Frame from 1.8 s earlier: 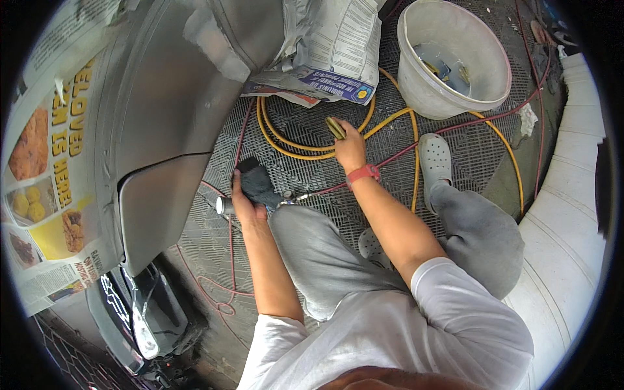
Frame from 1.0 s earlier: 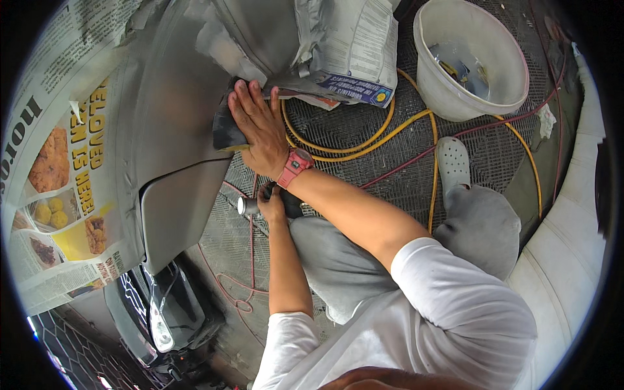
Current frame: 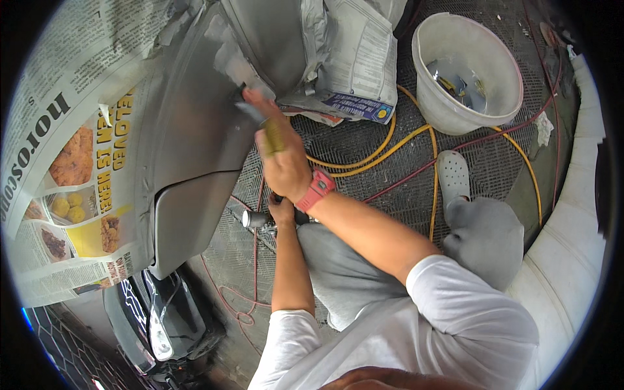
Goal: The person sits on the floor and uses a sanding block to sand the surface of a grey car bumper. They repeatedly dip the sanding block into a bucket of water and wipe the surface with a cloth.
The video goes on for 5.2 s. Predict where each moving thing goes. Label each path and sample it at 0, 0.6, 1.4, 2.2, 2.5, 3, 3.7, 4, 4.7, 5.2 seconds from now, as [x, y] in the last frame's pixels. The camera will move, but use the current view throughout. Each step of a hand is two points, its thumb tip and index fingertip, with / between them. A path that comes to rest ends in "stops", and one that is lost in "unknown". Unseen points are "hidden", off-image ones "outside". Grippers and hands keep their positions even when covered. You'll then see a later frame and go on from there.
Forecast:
yellow sanding block wrapped in dark sandpaper: [261, 122] [226, 95] [267, 107] [222, 96] [213, 91] [216, 83] [316, 160] [320, 161] [279, 36] [254, 29]
dark grey cloth: [291, 208] [298, 206] [298, 207] [299, 207] [300, 207] [300, 210] [325, 190] [325, 193] [319, 197] [317, 202]
left hand: [287, 188]/[282, 185] [290, 193]/[284, 190] [289, 192]/[283, 190] [291, 194]/[286, 192] [291, 196]/[286, 193] [291, 198]/[285, 195] [328, 171]/[319, 161] [327, 168]/[319, 163] [321, 177]/[312, 173] [317, 183]/[309, 179]
right hand: [251, 135]/[258, 86] [212, 104]/[205, 63] [250, 113]/[248, 74] [218, 99]/[221, 42] [226, 100]/[220, 44] [220, 90]/[220, 32] [327, 160]/[325, 149] [324, 162]/[324, 150] [251, 31]/[263, 35] [231, 20]/[257, 41]

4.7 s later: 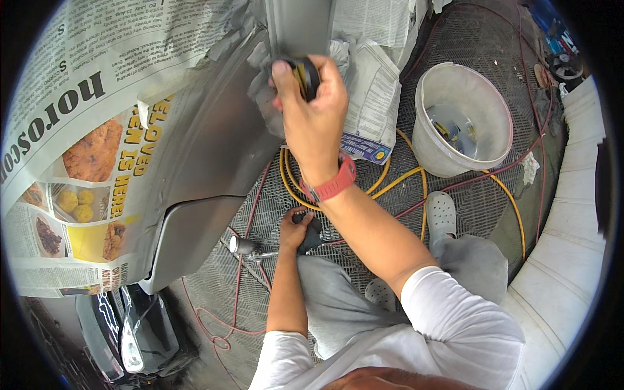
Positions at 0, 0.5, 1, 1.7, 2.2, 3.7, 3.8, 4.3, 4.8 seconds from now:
yellow sanding block wrapped in dark sandpaper: [302, 77] [281, 67] [280, 59] [364, 155] [385, 183] [327, 143] [304, 118] [267, 69] [269, 70]
dark grey cloth: [309, 232] [306, 237] [304, 239] [339, 218] [367, 233] [261, 250] [256, 258] stops
left hand: [312, 214]/[303, 209] [308, 219]/[299, 214] [305, 221]/[296, 217] [341, 188]/[337, 188] [377, 199]/[367, 189] [227, 246]/[244, 232] [225, 254]/[241, 240] [228, 255]/[241, 244] [228, 255]/[240, 246]
right hand: [278, 68]/[287, 74] [262, 54]/[282, 79] [262, 44]/[281, 75] [354, 144]/[359, 148] [399, 174]/[396, 173] [318, 156]/[316, 134] [287, 131]/[301, 93] [251, 86]/[263, 53] [259, 93]/[266, 45]

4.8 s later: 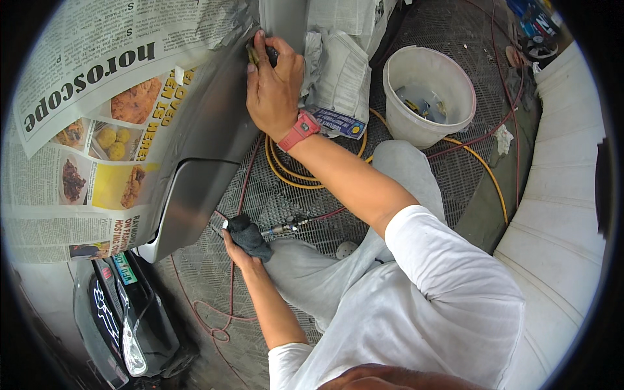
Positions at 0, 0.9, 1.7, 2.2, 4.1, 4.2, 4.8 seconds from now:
yellow sanding block wrapped in dark sandpaper: [261, 56] [260, 64] [260, 64] [270, 71] [265, 52] [266, 51] [320, 188]
dark grey cloth: [249, 237] [249, 234] [250, 230] [251, 227] [253, 227] [253, 226] [312, 223]
left hand: [223, 231]/[234, 222] [222, 227]/[233, 219] [224, 221]/[230, 214] [226, 219]/[232, 212] [225, 218]/[233, 212] [226, 218]/[233, 212] [315, 199]/[307, 193]
right hand: [253, 74]/[260, 37] [252, 81]/[257, 45] [251, 80]/[258, 50] [259, 86]/[267, 59] [252, 70]/[260, 34] [250, 72]/[257, 38] [314, 193]/[314, 185]

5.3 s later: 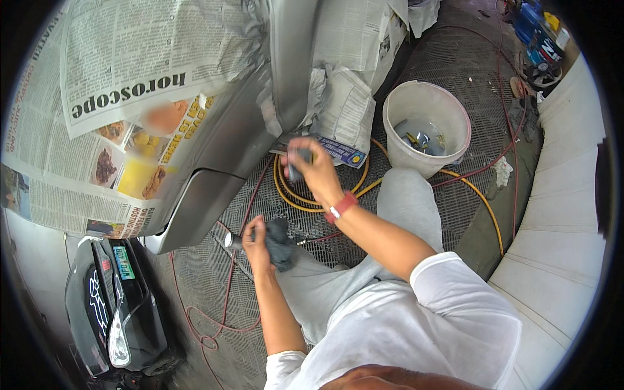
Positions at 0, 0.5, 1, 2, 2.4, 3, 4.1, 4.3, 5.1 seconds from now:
yellow sanding block wrapped in dark sandpaper: [297, 163] [269, 93] [271, 94] [276, 88] [277, 83] [279, 78] [279, 93] [264, 118] [251, 103]
dark grey cloth: [279, 244] [263, 241] [264, 242] [265, 240] [265, 242] [263, 244] [263, 249] [262, 250] [260, 257]
left hand: [262, 221]/[263, 216] [240, 226]/[245, 222] [241, 225]/[245, 223] [242, 224]/[247, 222] [243, 225]/[246, 222] [241, 225]/[245, 224] [241, 233]/[245, 232] [240, 234]/[244, 234] [238, 243]/[241, 242]
right hand: [289, 156]/[291, 151] [269, 74]/[277, 81] [268, 77]/[274, 88] [269, 74]/[275, 84] [270, 71]/[276, 81] [272, 66]/[278, 74] [273, 94]/[276, 77] [269, 124]/[266, 94] [261, 119]/[256, 88]

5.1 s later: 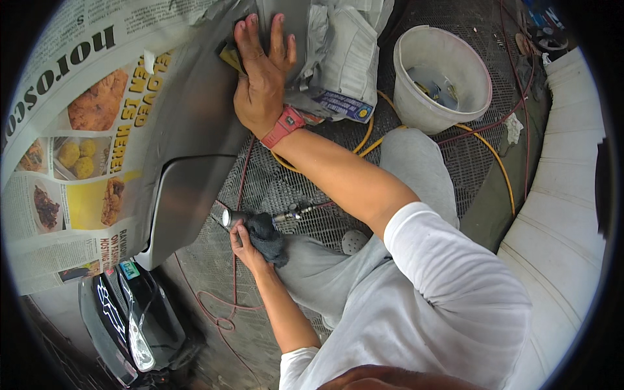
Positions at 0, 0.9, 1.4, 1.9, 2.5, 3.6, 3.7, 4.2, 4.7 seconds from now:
yellow sanding block wrapped in dark sandpaper: [232, 56] [268, 105] [251, 94] [249, 71] [271, 103] [304, 110] [299, 87] [278, 78] [281, 77]
dark grey cloth: [265, 239] [261, 238] [263, 239] [263, 238] [265, 233] [253, 219] [259, 219] [278, 216] [278, 218]
left hand: [238, 228]/[241, 224] [235, 226]/[239, 222] [235, 226]/[239, 222] [236, 224]/[240, 221] [238, 217]/[242, 213] [226, 209]/[234, 202] [235, 203]/[237, 202] [264, 194]/[260, 196] [265, 195]/[261, 197]
right hand: [247, 74]/[236, 34] [281, 107]/[261, 79] [263, 93]/[250, 62] [262, 77]/[255, 42] [281, 108]/[275, 81] [296, 111]/[297, 105] [285, 90]/[289, 83] [267, 68]/[268, 56] [270, 67]/[269, 59]

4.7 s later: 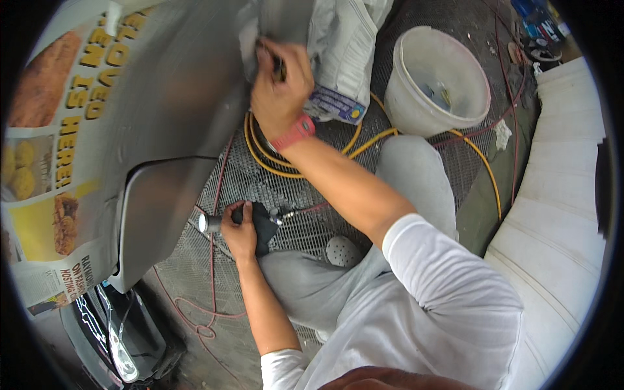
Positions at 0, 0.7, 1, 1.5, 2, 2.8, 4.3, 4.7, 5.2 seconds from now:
yellow sanding block wrapped in dark sandpaper: [276, 66] [276, 66] [275, 74] [280, 97] [273, 114] [253, 112] [411, 73] [427, 61] [451, 58]
dark grey cloth: [261, 225] [266, 219] [267, 218] [264, 221] [265, 220] [265, 219] [285, 286] [290, 48] [265, 33]
left hand: [247, 200]/[242, 202] [255, 196]/[248, 197] [255, 194]/[248, 195] [252, 198]/[246, 201] [252, 196]/[247, 197] [254, 195]/[248, 196] [286, 299]/[279, 281] [271, 107]/[305, 43] [275, 65]/[278, 49]
right hand: [265, 53]/[265, 43] [265, 56]/[264, 46] [265, 68]/[264, 52] [271, 82]/[267, 66] [265, 99]/[260, 83] [262, 114]/[248, 88] [412, 73]/[405, 65] [431, 58]/[421, 46] [453, 52]/[447, 38]

